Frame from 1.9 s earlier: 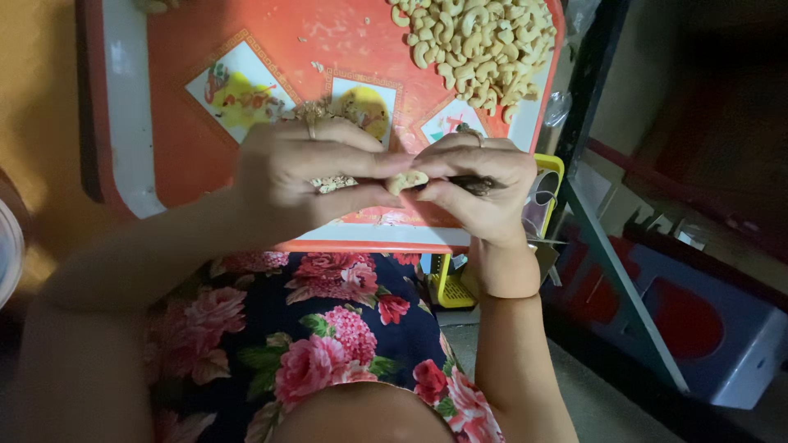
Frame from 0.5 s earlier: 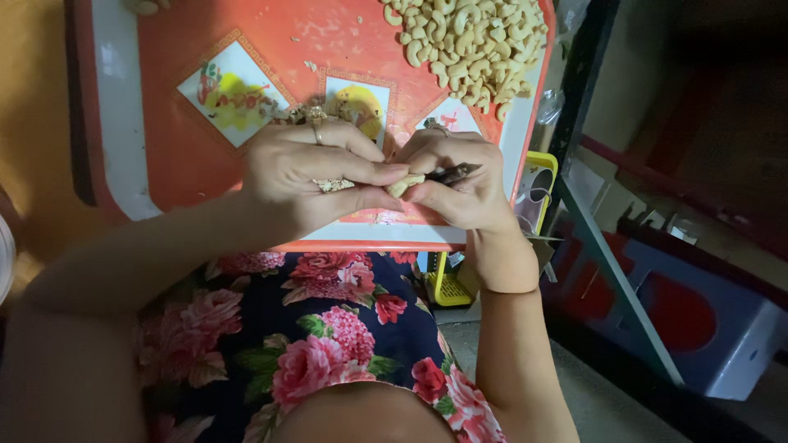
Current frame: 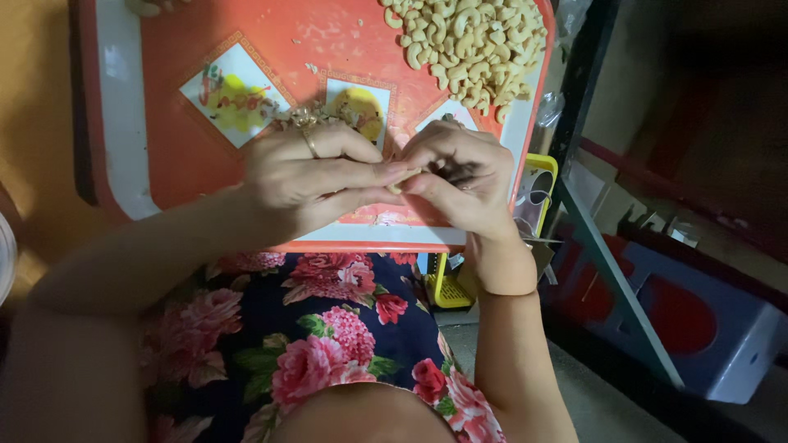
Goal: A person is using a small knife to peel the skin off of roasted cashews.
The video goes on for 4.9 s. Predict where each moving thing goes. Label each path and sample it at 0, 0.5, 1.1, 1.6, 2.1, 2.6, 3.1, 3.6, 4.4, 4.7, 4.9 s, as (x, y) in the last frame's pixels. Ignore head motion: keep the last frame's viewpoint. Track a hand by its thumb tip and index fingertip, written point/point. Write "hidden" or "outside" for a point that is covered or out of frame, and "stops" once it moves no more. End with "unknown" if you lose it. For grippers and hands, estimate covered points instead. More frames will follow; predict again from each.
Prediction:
small dark-handled knife: (456, 172) (468, 185) (433, 176) (412, 134) (395, 128) (437, 176) (470, 199) (458, 185) (399, 170) stops
cashew nut: (404, 178) (404, 187) (381, 180) hidden hidden hidden hidden hidden hidden hidden hidden
cashew nut: hidden hidden hidden hidden hidden (386, 165) (398, 192) (391, 176) (375, 164) (374, 169) (372, 172)
left hand: (403, 197)/(404, 169) (400, 212)/(405, 181) (371, 159)/(380, 155) (314, 66)/(321, 71) (343, 174)/(351, 175) (371, 189)/(374, 158) (380, 211)/(390, 181) (367, 177)/(390, 177) (359, 187)/(367, 149) (363, 192)/(367, 156) (363, 197)/(364, 165)
right hand: (404, 188)/(407, 174) (410, 201)/(409, 177) (385, 180)/(391, 166) (374, 137)/(393, 159) (366, 139)/(383, 151) (398, 191)/(395, 149) (412, 209)/(417, 194) (413, 188)/(413, 162) (409, 188)/(410, 140) (403, 190)/(401, 147) (401, 190)/(396, 150)

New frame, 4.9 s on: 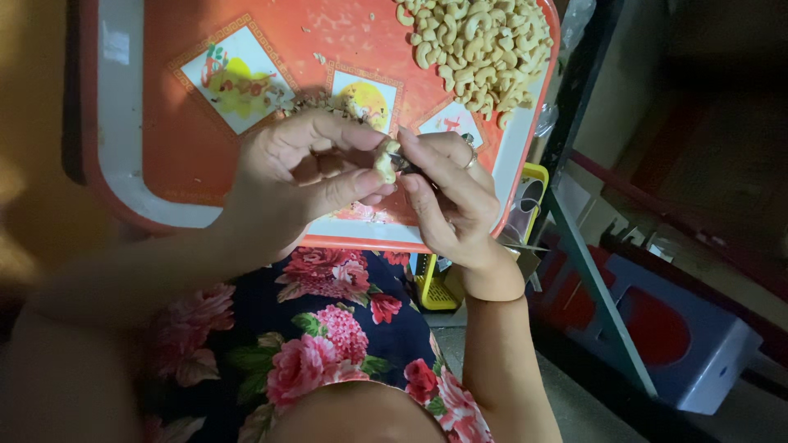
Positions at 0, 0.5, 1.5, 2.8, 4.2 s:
small dark-handled knife: (406, 165) (406, 166) (418, 176) (331, 204) (338, 192)
right hand: (412, 183)/(410, 142) (415, 182)/(407, 151) (426, 192)/(406, 157) (342, 224)/(314, 188) (349, 214)/(324, 178)

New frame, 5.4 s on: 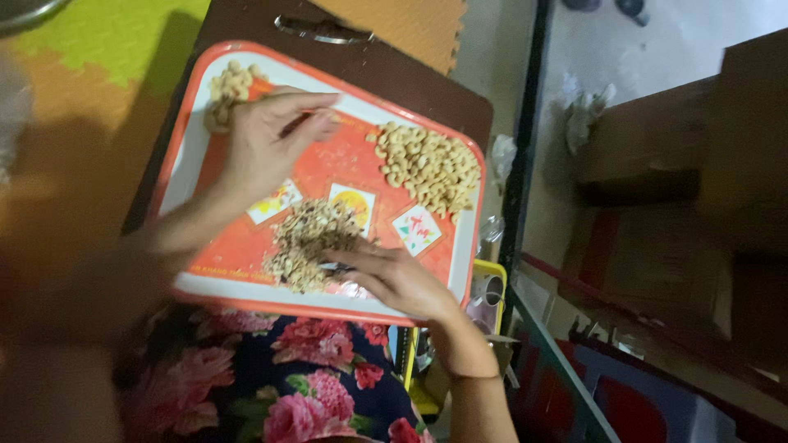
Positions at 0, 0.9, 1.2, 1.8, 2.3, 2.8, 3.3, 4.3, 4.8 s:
small dark-handled knife: (336, 266) (391, 226) (391, 230) hidden hidden (395, 233) (391, 228) hidden hidden
cashew nut: hidden (372, 209) (374, 215) (369, 215) (365, 210) (360, 179) (376, 207) (372, 197) (369, 194)
left hand: (326, 127)/(333, 105) (369, 225)/(374, 198) (370, 231)/(375, 209) (363, 225)/(367, 210) (361, 219)/(362, 204) (351, 188)/(359, 169) (367, 208)/(378, 196) (364, 206)/(370, 192) (361, 202)/(364, 192)
right hand: (349, 279)/(324, 260) (398, 239)/(395, 207) (396, 243)/(392, 214) (392, 234)/(382, 213) (395, 225)/(379, 204) (409, 239)/(384, 222) (400, 241)/(395, 214) (392, 225)/(379, 205) (388, 219)/(375, 200)

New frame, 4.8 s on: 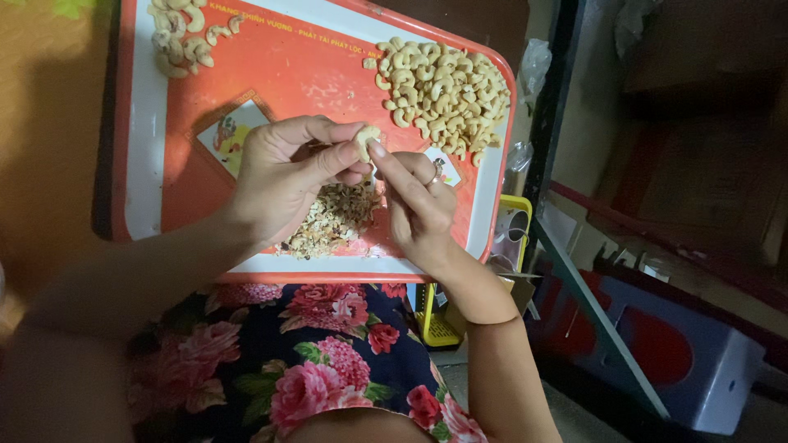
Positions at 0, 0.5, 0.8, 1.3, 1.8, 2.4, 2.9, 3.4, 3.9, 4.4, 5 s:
small dark-handled knife: hidden (402, 188) (396, 195) (393, 188) (389, 173) (392, 184) (395, 192) (373, 207) (406, 187) (402, 198) (401, 189)
cashew nut: (366, 140) (357, 136) (372, 160) (376, 171) (370, 158) (372, 147) (356, 127) (357, 127) (375, 164) (381, 177) (381, 177)
left hand: (356, 151)/(360, 138) (344, 150)/(361, 128) (361, 169)/(376, 140) (369, 187)/(379, 155) (366, 180)/(368, 148) (370, 168)/(362, 144) (351, 159)/(360, 120) (347, 154)/(362, 119) (368, 180)/(384, 150) (367, 194)/(386, 169) (367, 192)/(380, 163)
right hand: (392, 173)/(372, 151) (414, 197)/(395, 169) (406, 202)/(407, 162) (402, 202)/(396, 166) (390, 188)/(391, 155) (398, 176)/(382, 154) (403, 203)/(382, 180) (380, 216)/(350, 198) (425, 201)/(422, 160) (406, 212)/(398, 174) (402, 203)/(394, 164)

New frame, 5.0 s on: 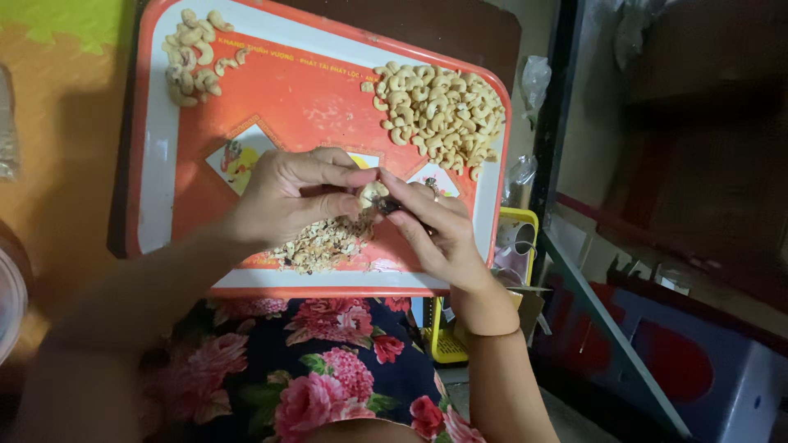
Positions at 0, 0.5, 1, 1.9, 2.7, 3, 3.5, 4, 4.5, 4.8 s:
small dark-handled knife: (389, 204) (381, 194) (380, 190) (394, 188) (390, 202) (389, 203) (388, 188) (385, 187) (381, 185) (379, 184)
cashew nut: (372, 193) (368, 185) (368, 177) (362, 174) (350, 138) (349, 141) (368, 169) (364, 164) (367, 163) (369, 167)
left hand: (359, 208)/(371, 180) (361, 210)/(366, 180) (361, 203)/(361, 174) (367, 203)/(372, 165) (341, 161)/(364, 127) (338, 161)/(366, 139) (349, 173)/(368, 162) stops
right hand: (391, 217)/(381, 181) (391, 211)/(386, 179) (388, 204)/(384, 174) (405, 202)/(391, 178) (400, 214)/(381, 185) (400, 215)/(381, 189) (396, 202)/(386, 172) (388, 200)/(377, 170) (398, 196)/(374, 174) (390, 189)/(377, 167)

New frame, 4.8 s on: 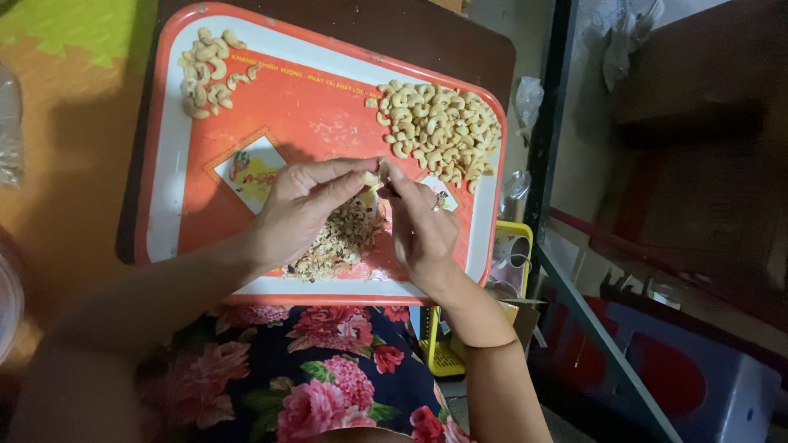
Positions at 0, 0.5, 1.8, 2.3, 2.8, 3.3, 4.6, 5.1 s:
small dark-handled knife: (385, 192) (387, 196) hidden hidden hidden (421, 214) (397, 212) (383, 214)
cashew nut: (376, 176) (382, 179) (349, 129) (355, 134) (364, 148) (361, 152) (378, 184) (372, 193)
left hand: (360, 182)/(379, 168) (366, 188)/(382, 177) (334, 138)/(356, 129) (343, 156)/(360, 145) (354, 161)/(369, 151) (367, 181)/(368, 151) (363, 199)/(369, 189) (364, 210)/(354, 189)
right hand: (396, 197)/(385, 175) (400, 200)/(387, 177) (331, 256)/(307, 218) (345, 273)/(320, 244) (345, 283)/(327, 261) (403, 209)/(395, 201) (403, 230)/(407, 194) (391, 233)/(391, 201)

